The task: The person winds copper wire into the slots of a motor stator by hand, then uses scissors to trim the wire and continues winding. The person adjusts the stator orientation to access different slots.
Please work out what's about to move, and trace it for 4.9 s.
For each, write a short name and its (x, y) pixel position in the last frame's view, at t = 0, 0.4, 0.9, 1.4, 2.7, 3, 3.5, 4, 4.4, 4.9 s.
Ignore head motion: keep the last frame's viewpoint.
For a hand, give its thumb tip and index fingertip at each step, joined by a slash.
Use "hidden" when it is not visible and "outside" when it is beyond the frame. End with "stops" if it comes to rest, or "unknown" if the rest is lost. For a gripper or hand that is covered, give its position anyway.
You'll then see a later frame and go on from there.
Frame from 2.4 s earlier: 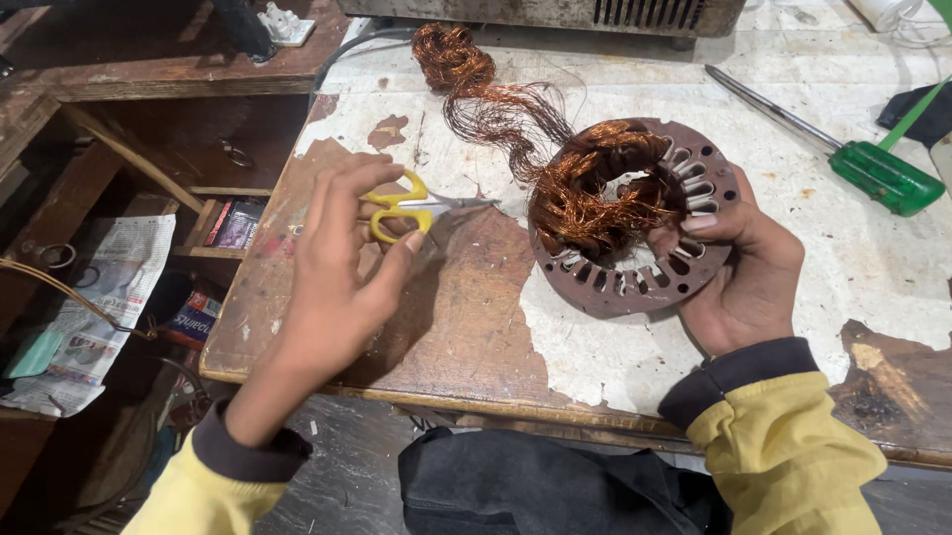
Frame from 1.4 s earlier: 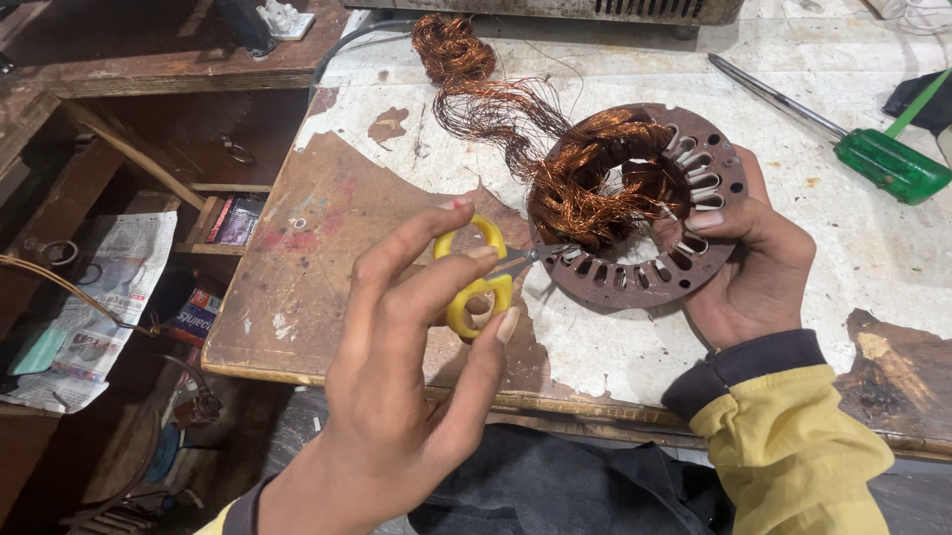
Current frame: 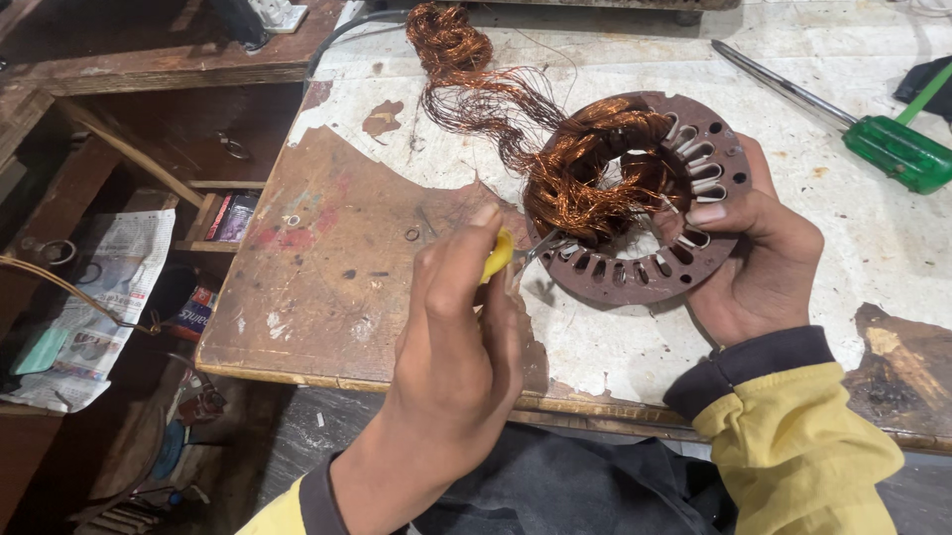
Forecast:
yellow-handled scissors: (509, 256) (500, 251) (496, 269) (463, 293) (433, 282) stops
motor stator with copper windings: (638, 199) (628, 201) (634, 205) (614, 220) (626, 211) (629, 210) (623, 210) stops
left hand: (501, 283)/(487, 207) (499, 251)/(468, 188) (489, 274)/(434, 222) (443, 300)/(377, 273) (539, 253)/(508, 175) (541, 247)/(520, 187) (437, 245)/(422, 202) (515, 245)/(501, 197) (518, 233)/(557, 157) (540, 264)/(481, 104)
right hand: (713, 212)/(693, 126) (702, 216)/(684, 129) (708, 223)/(692, 150) (688, 232)/(671, 150) (690, 228)/(671, 148) (699, 224)/(678, 149) (695, 218)/(678, 151) (694, 227)/(677, 156) (697, 222)/(664, 170) (708, 209)/(669, 180)

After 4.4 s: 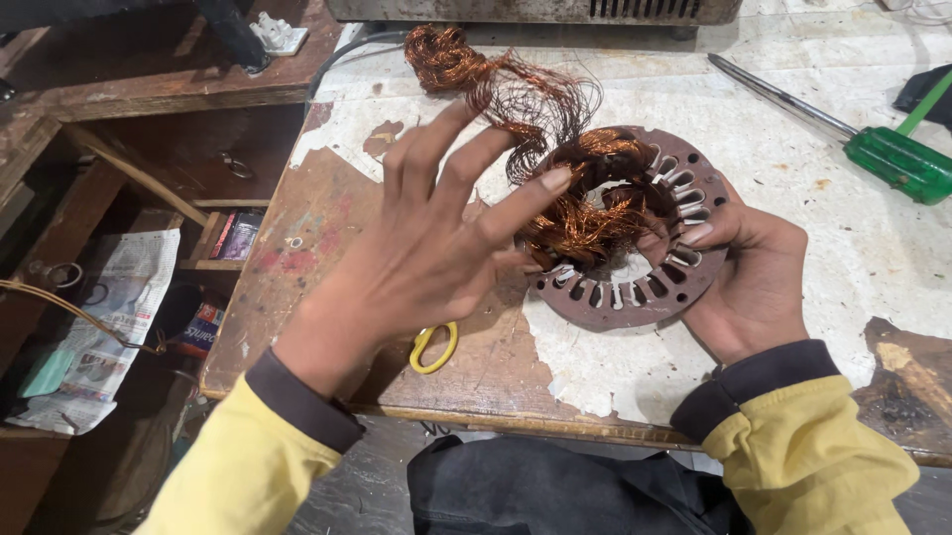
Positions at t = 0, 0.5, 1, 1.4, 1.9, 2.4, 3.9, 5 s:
left hand: (520, 246)/(557, 171) (543, 276)/(481, 120) (556, 290)/(496, 153) (558, 281)/(501, 138) (546, 291)/(502, 148) (546, 284)/(491, 147) (548, 264)/(444, 134) (538, 236)/(467, 132)
right hand: (700, 231)/(665, 180) (711, 218)/(670, 189) (723, 216)/(666, 179) (735, 222)/(670, 178) (728, 226)/(660, 181) (719, 229)/(660, 180) (704, 229)/(656, 189) (709, 223)/(667, 157)

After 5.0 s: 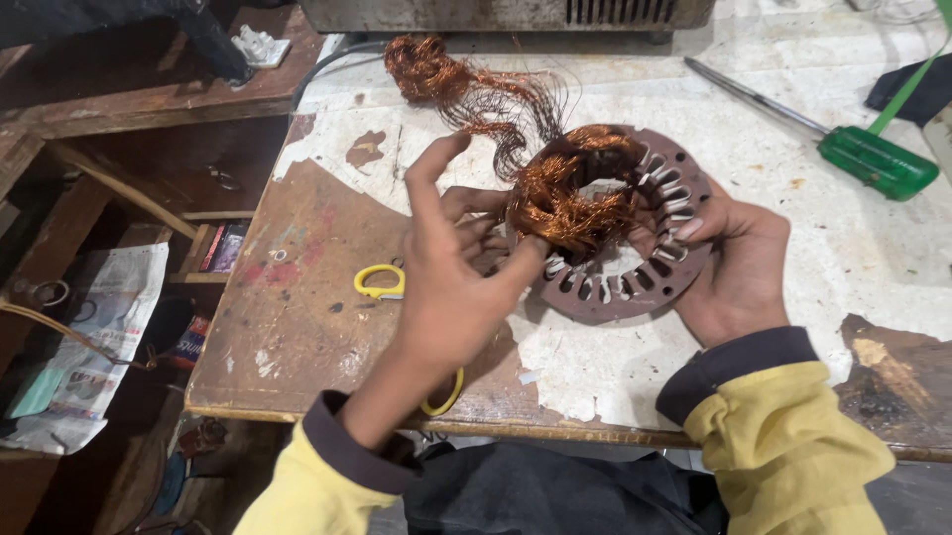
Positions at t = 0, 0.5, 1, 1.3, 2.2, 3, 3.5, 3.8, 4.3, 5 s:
left hand: (525, 240)/(452, 138) (527, 266)/(494, 157) (519, 260)/(492, 163) (517, 260)/(484, 159) (527, 254)/(479, 177) (547, 245)/(473, 145) (540, 247)/(462, 141) (565, 247)/(471, 136) (549, 246)/(476, 164) (582, 237)/(493, 166)
right hand: (694, 222)/(651, 158) (686, 225)/(642, 166) (681, 229)/(638, 170) (682, 231)/(640, 183) (692, 224)/(648, 182) (688, 226)/(644, 171) (691, 228)/(647, 170) (700, 229)/(654, 169) stops

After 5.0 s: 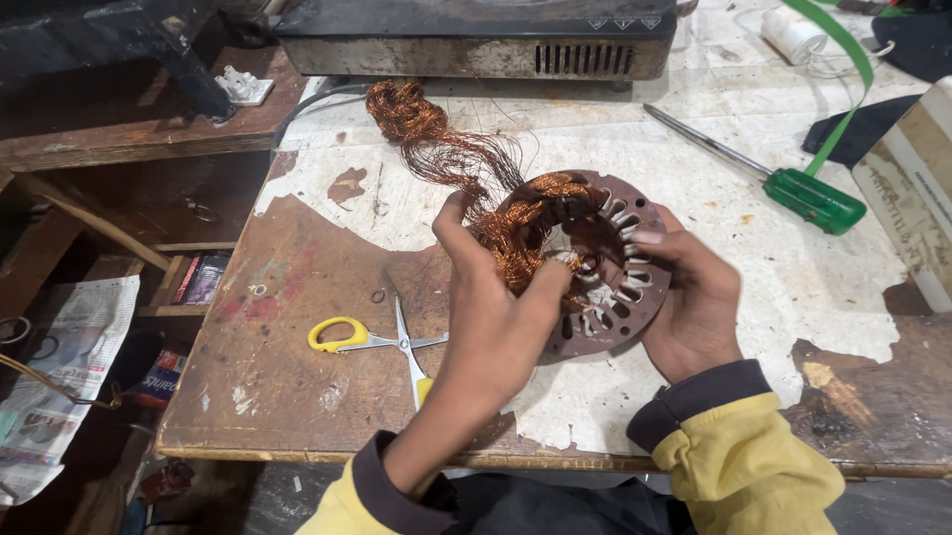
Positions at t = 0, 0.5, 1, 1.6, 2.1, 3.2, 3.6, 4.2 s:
motor stator with copper windings: (573, 265) (575, 270) (572, 272) (553, 280) (561, 274) (601, 248) (638, 243) (650, 251)
left hand: (555, 266)/(470, 198) (588, 313)/(561, 249) (564, 327)/(559, 239) (559, 322)/(539, 248) (558, 264)/(423, 205) (581, 269)/(516, 134) (607, 259)/(582, 129) (580, 198)/(561, 125)
right hand: (653, 235)/(623, 203) (632, 233)/(614, 208) (635, 230)/(630, 188) (616, 234)/(590, 206) (618, 228)/(594, 205) (681, 199)/(668, 180) (733, 197)/(717, 189) (742, 216)/(712, 193)

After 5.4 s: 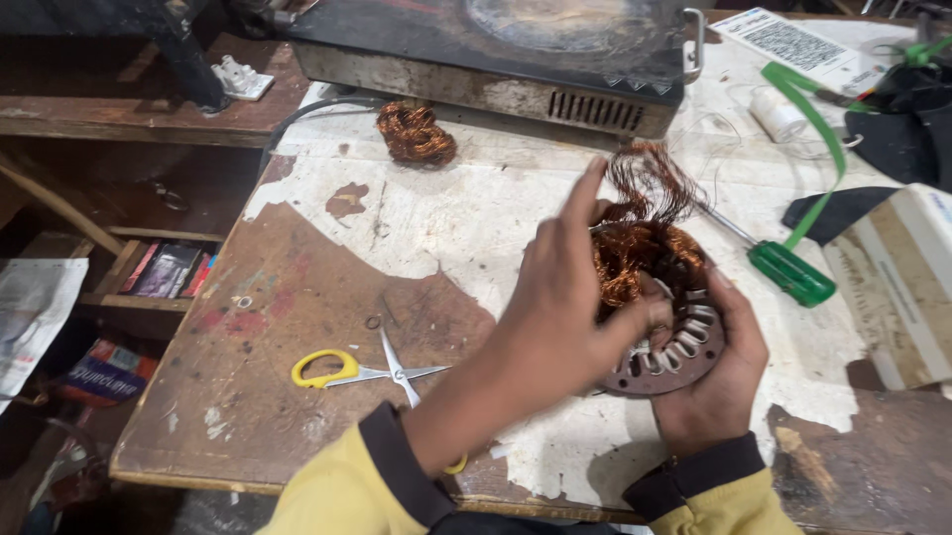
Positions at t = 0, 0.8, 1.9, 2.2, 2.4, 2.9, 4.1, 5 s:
motor stator with copper windings: (640, 308) (651, 299) (624, 304) (622, 304) (625, 301) (625, 298) (615, 298) (590, 297)
left hand: (663, 309)/(591, 164) (660, 259)/(656, 147) (633, 210)/(730, 316) (589, 225)/(676, 329) (602, 248)/(677, 310) (633, 220)/(738, 183) (633, 253)/(665, 173) (598, 294)/(684, 260)
right hand: (725, 283)/(689, 253) (729, 270)/(696, 251) (720, 274)/(680, 251) (716, 273)/(679, 254) (709, 268)/(675, 253) (705, 268)/(669, 253) (683, 262)/(666, 248) (662, 272)/(649, 255)

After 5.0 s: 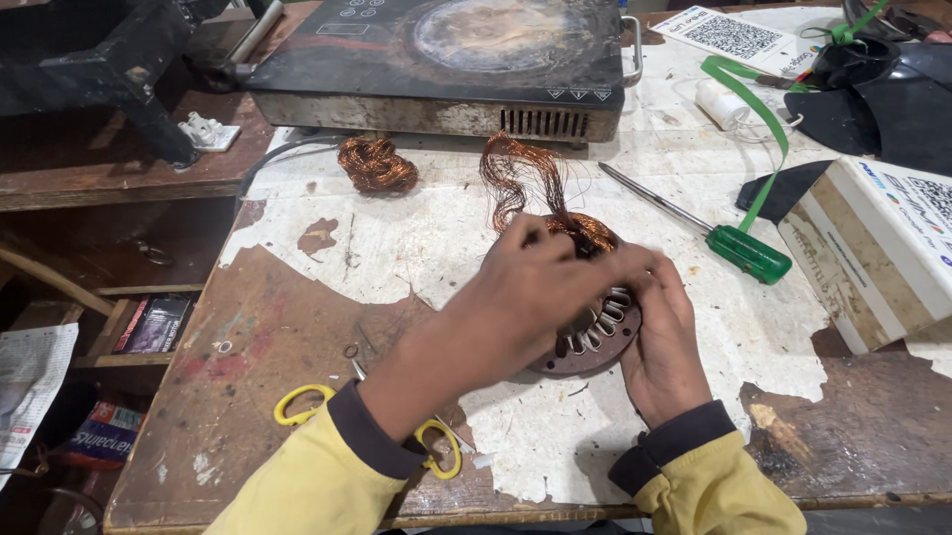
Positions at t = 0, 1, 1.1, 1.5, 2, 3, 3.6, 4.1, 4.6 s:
motor stator with copper windings: (573, 297) (576, 291) (571, 288) (579, 283) (577, 278) (575, 271) (562, 267) (557, 263) (560, 226)
left hand: (578, 294)/(653, 251) (573, 248)/(560, 166) (627, 280)/(649, 216) (621, 252)/(668, 181) (598, 146)/(599, 36) (567, 117)/(562, 29) (562, 292)/(559, 218) (598, 343)/(596, 270) (595, 250)/(559, 187)
right hand: (641, 264)/(627, 250) (641, 252)/(622, 243) (652, 259)/(628, 245) (663, 249)/(641, 236) (619, 253)/(627, 213) (615, 270)/(607, 260) (604, 297)/(589, 254) (628, 308)/(652, 200) (590, 285)/(634, 186)

